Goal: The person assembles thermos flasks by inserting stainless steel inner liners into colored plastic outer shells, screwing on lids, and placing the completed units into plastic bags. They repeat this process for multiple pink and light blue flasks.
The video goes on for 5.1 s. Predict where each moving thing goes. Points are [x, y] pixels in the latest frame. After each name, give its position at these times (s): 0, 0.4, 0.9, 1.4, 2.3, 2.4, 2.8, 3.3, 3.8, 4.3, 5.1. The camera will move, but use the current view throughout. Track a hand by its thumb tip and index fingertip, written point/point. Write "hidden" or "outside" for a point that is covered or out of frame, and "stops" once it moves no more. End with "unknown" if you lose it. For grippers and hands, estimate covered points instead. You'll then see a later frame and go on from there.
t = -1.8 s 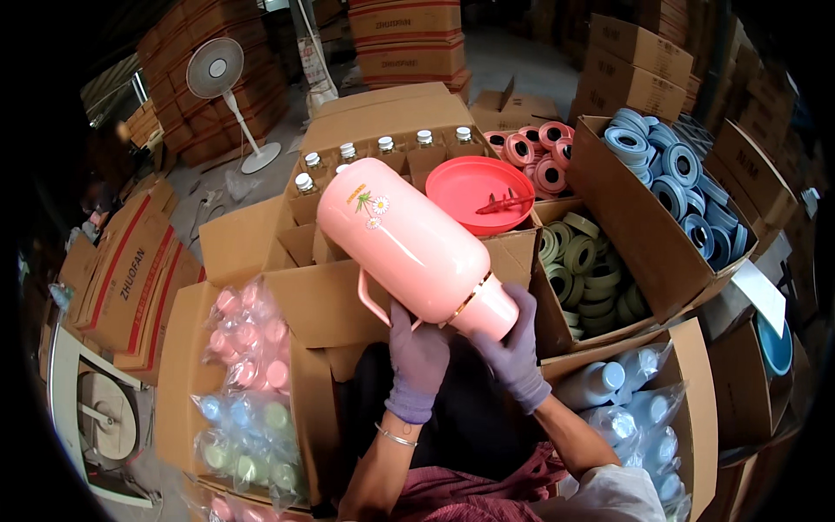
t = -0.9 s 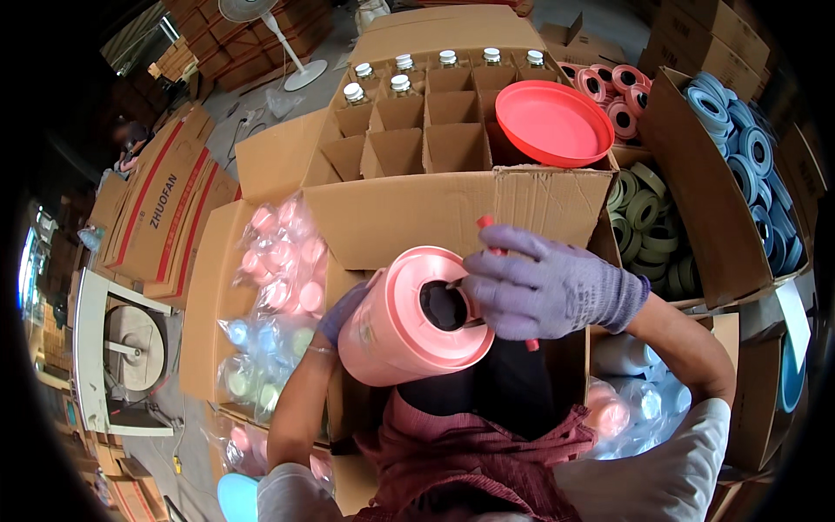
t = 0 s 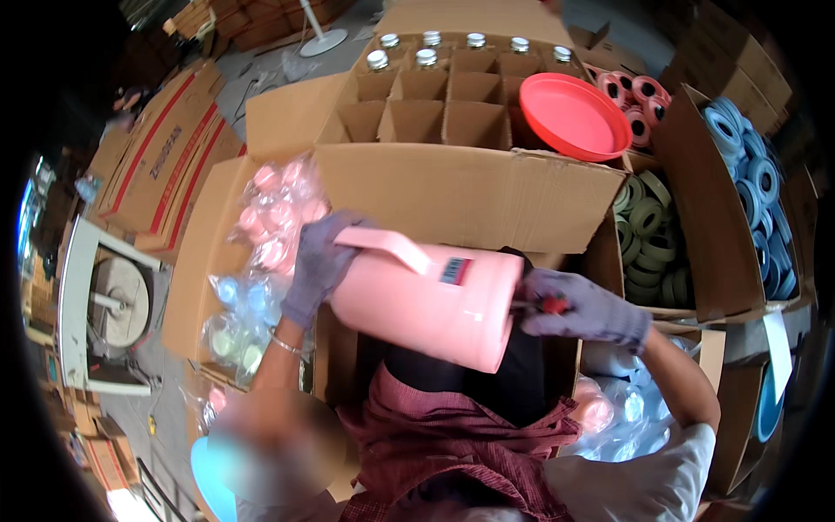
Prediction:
pink thermos flask: [420, 303] [498, 259] [481, 323] [474, 354] [474, 354] [474, 354] [474, 354] [474, 354] [466, 363] [538, 387] [593, 356]
red two-pronged wrench: [545, 305] [637, 240] [622, 105] [583, 136] [593, 138] stops
clear plastic bag: hidden hidden hidden hidden [508, 160] [530, 160] [507, 155] [469, 270] [470, 351] [533, 391] [594, 357]
left hand: [367, 233]/[371, 226] [421, 216]/[429, 183] [489, 295]/[494, 281] [274, 267]/[257, 260] [467, 190]/[474, 161] [504, 198]/[512, 165] [498, 175]/[498, 165] [412, 359]/[425, 340] [417, 459]/[437, 456] [506, 518]/[542, 500] [597, 382]/[620, 362]
right hand: [531, 320]/[528, 303] [619, 281]/[606, 255] [621, 119]/[625, 111] [591, 140]/[587, 122] [535, 110]/[517, 113] [547, 141]/[524, 132] [523, 190]/[532, 164] [535, 290]/[554, 266] [501, 452]/[503, 439] [604, 401]/[605, 374] [593, 379]/[594, 372]

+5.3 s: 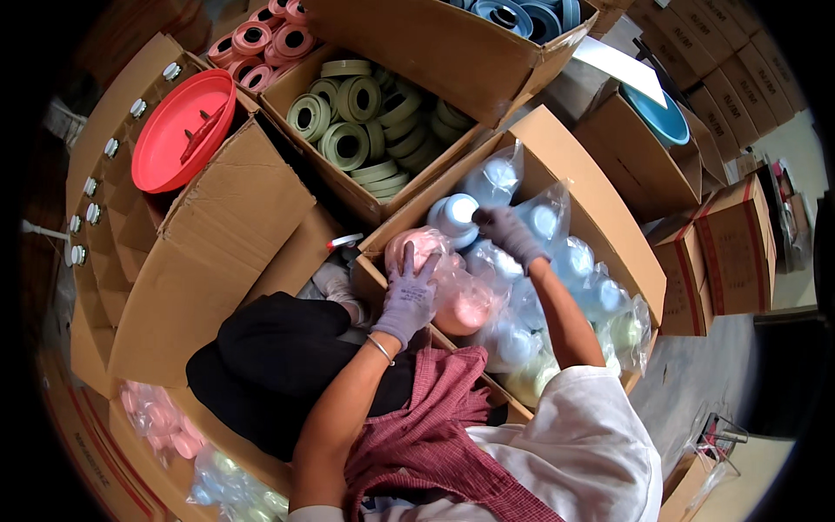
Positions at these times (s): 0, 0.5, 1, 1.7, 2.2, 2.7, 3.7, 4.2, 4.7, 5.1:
light blue thermos shell: [454, 219] [466, 207] [225, 256] [247, 410] [184, 316] [191, 338] [274, 456] [272, 460] [196, 377] [214, 356]
light blue cup lid: [459, 211] [473, 187] [379, 273] [189, 113] [185, 137] stops
silver inner liner with white stopper: [174, 73] [174, 73] [174, 73] [174, 73] [203, 62] [156, 52] [211, 441] [298, 430] [211, 305] [251, 308]
left hand: [436, 298]/[436, 278] [410, 275]/[408, 253] [175, 291]/[166, 269] [200, 392]/[222, 381] [179, 369]/[197, 342] [178, 333]/[185, 323] [195, 449]/[173, 429] [300, 463]/[270, 444] [256, 378]/[240, 364] [267, 356]/[257, 351]
right hand: [475, 229]/[469, 225] [494, 228]/[494, 213] [496, 240]/[399, 222] [195, 133]/[187, 88] [191, 66]/[200, 43] [162, 26]/[178, 1] [366, 440]/[325, 414] [359, 502]/[251, 464] [160, 440]/[100, 365] [155, 427]/[96, 370]

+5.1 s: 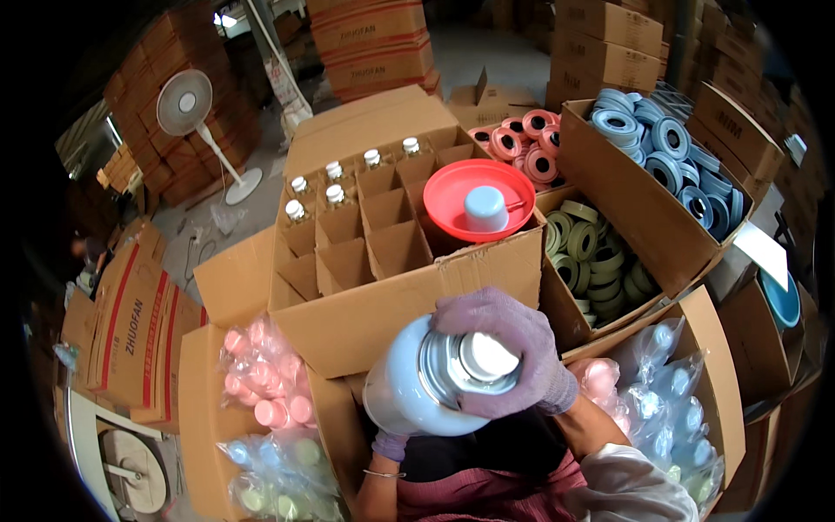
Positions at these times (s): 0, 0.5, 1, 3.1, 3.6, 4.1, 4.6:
light blue thermos shell: [424, 376] [402, 390] [471, 430] [465, 456] [500, 465] [513, 446] [518, 451]
silver inner liner with white stopper: [483, 358] [468, 380] [453, 401] hidden hidden hidden hidden
light blue base ring: hidden hidden hidden [444, 406] [548, 418] [588, 426] [589, 417]
left hand: [424, 402]/[415, 394] [371, 387]/[364, 375] [447, 413]/[438, 404] [438, 444]/[443, 399] [462, 429]/[447, 400] [478, 459]/[489, 438] [466, 442]/[476, 422]
right hand: [456, 393]/[447, 324] [485, 457]/[500, 404] [654, 166]/[665, 148] [456, 369]/[440, 378] [551, 463]/[545, 421] [568, 397]/[553, 380] [577, 389]/[563, 363]

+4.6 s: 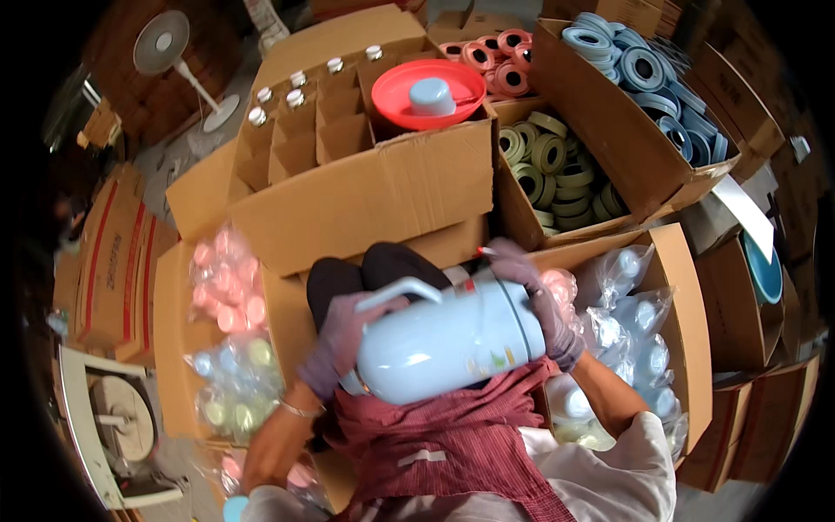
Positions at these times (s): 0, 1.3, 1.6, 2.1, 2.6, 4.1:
red two-pronged wrench: [465, 99] [465, 99] [465, 99] [465, 99] [465, 99] [377, 250]
light blue thermos shell: [444, 345] [424, 302] [395, 276] [292, 135] [336, 149] [352, 321]
light blue cup lid: [432, 98] [432, 98] [432, 98] [407, 81] [396, 183] hidden
light blue base ring: [526, 317] [499, 274] [448, 222] [240, 92] [276, 113] [388, 302]
left hand: [390, 328]/[401, 306] [357, 298]/[362, 283] [313, 267]/[318, 257] [279, 170]/[287, 146] [316, 187]/[343, 164] [330, 272]/[346, 272]
right hand: [510, 281]/[498, 252] [490, 233]/[465, 225] [432, 228]/[408, 190] [413, 101]/[404, 58] [392, 210]/[401, 160] [399, 273]/[371, 273]

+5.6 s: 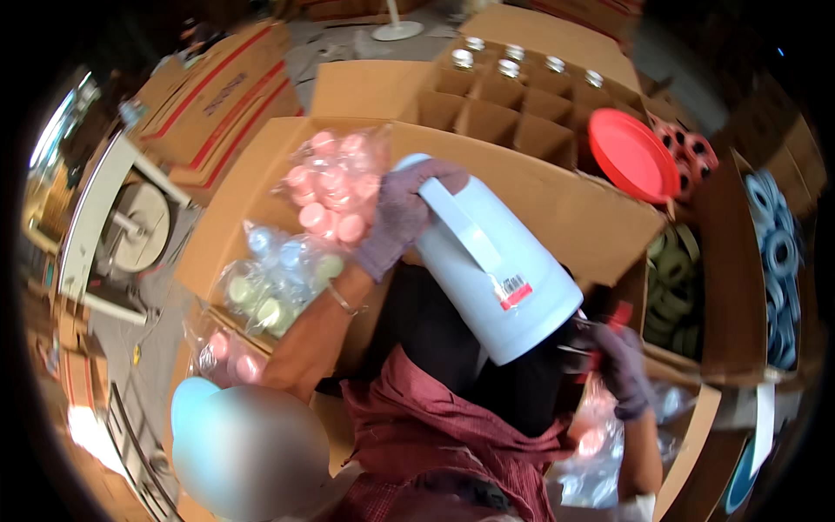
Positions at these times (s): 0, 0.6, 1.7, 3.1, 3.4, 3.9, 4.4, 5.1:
red two-pronged wrench: [603, 339] [648, 176] [645, 182] stops
light blue thermos shell: [489, 268] [502, 362] [502, 362] [496, 369] [496, 366] [319, 248] [289, 212] [297, 215]
light blue cup lid: [411, 176] [534, 290] [534, 290] [529, 298] [516, 288] [234, 245] [283, 196] [283, 203]
clear plastic bag: hidden hidden [554, 189] [504, 351] [498, 357] [328, 253] [288, 208] [295, 213]
left hand: [458, 180]/[460, 172] [369, 185]/[359, 177] [544, 203]/[544, 195] [409, 431]/[431, 432] [478, 351]/[460, 345] [300, 307]/[306, 295] [292, 236]/[287, 233] [320, 214]/[303, 191]
right hand: [599, 328]/[580, 330] [648, 171]/[649, 164] [586, 119]/[561, 126] [515, 421]/[527, 411] [499, 460]/[502, 455] [418, 302]/[401, 280] [441, 290]/[432, 269] [443, 291]/[437, 274]

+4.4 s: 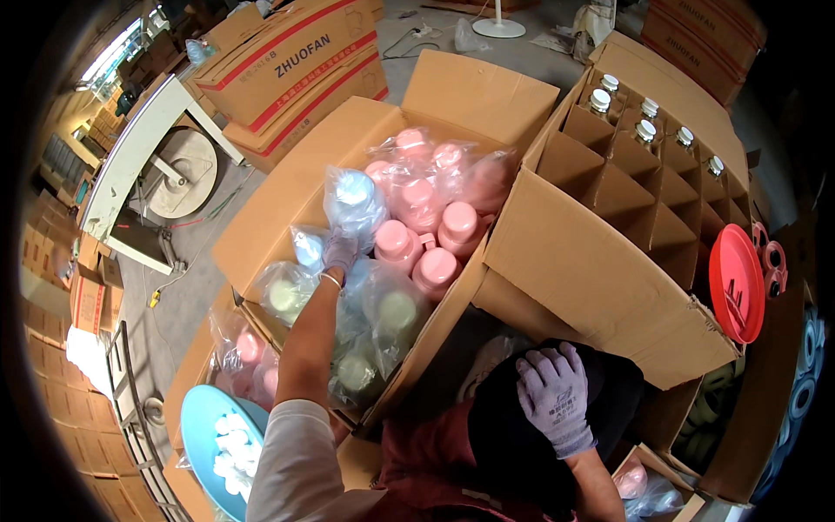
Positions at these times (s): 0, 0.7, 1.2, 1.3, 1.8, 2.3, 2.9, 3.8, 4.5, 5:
light blue thermos shell: [355, 209] [367, 226] stops
light blue cup lid: [352, 191] [355, 210] stops
clear plastic bag: [355, 205] [366, 223] stops
pink thermos shell: [398, 248] [396, 242] [618, 340] [637, 349] [553, 430] [553, 430] [553, 430] [472, 418] [575, 350] [559, 359]
pink cup lid: [391, 238] [383, 222] [564, 459] [585, 463] [743, 280] stops
silver inner liner with white stopper: [643, 136] [643, 136] [643, 136] [643, 136] [643, 136] [634, 141] [697, 256] [533, 458] [651, 387] [639, 442]
left hand: [354, 239]/[348, 232] [396, 232]/[380, 198] [539, 475]/[573, 495] [555, 481]/[585, 437] [729, 302]/[749, 277] [641, 217]/[642, 196] [643, 169]/[682, 204] [460, 416]/[470, 398] [534, 359]/[540, 344] [507, 322]/[515, 306]
right hand: [525, 383]/[524, 362] [528, 388]/[528, 371] [686, 321]/[683, 297] [699, 354]/[693, 328] [670, 399]/[670, 397] [624, 138]/[636, 125] [712, 328]/[743, 299] outside/[605, 481] [691, 467]/[743, 414] [645, 481]/[714, 432]

